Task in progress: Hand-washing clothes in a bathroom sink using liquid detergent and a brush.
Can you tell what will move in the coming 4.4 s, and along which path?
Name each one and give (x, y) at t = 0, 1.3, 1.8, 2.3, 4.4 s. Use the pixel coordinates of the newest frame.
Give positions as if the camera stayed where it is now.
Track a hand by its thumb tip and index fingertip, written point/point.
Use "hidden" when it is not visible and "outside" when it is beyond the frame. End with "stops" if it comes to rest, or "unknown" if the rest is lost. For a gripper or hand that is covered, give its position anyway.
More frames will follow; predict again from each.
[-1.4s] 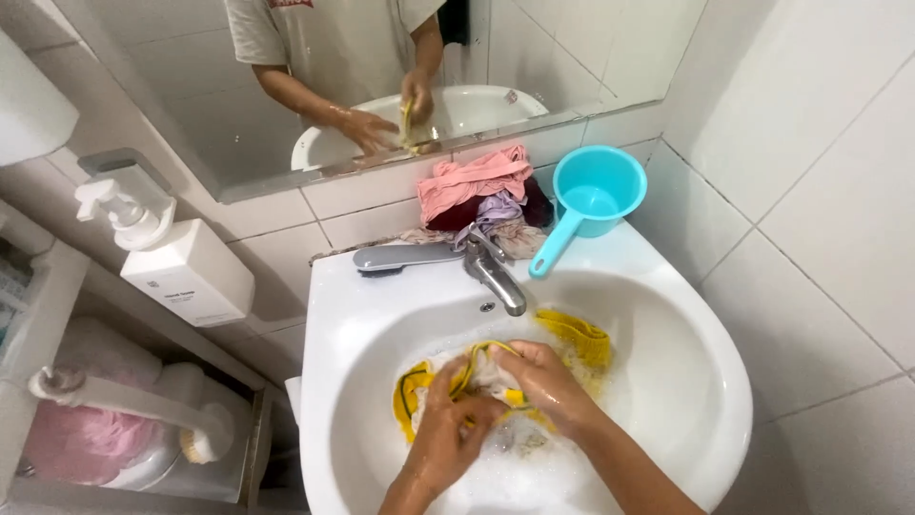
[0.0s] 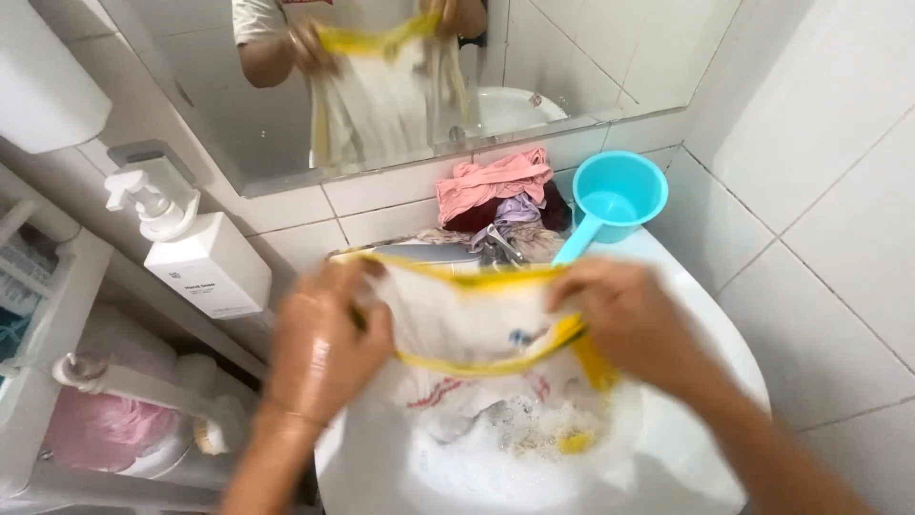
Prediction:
white garment with yellow and green trim: (465, 326) (486, 358) (499, 410) (515, 417) (494, 405)
left hand: (375, 310)/(385, 280) (392, 387)/(424, 327) (509, 450)/(531, 420) (494, 445)/(523, 409) (537, 433)/(534, 425)
right hand: (592, 293)/(568, 306) (562, 370)/(541, 302) (479, 446)/(472, 427) (430, 508)/(436, 485) unknown

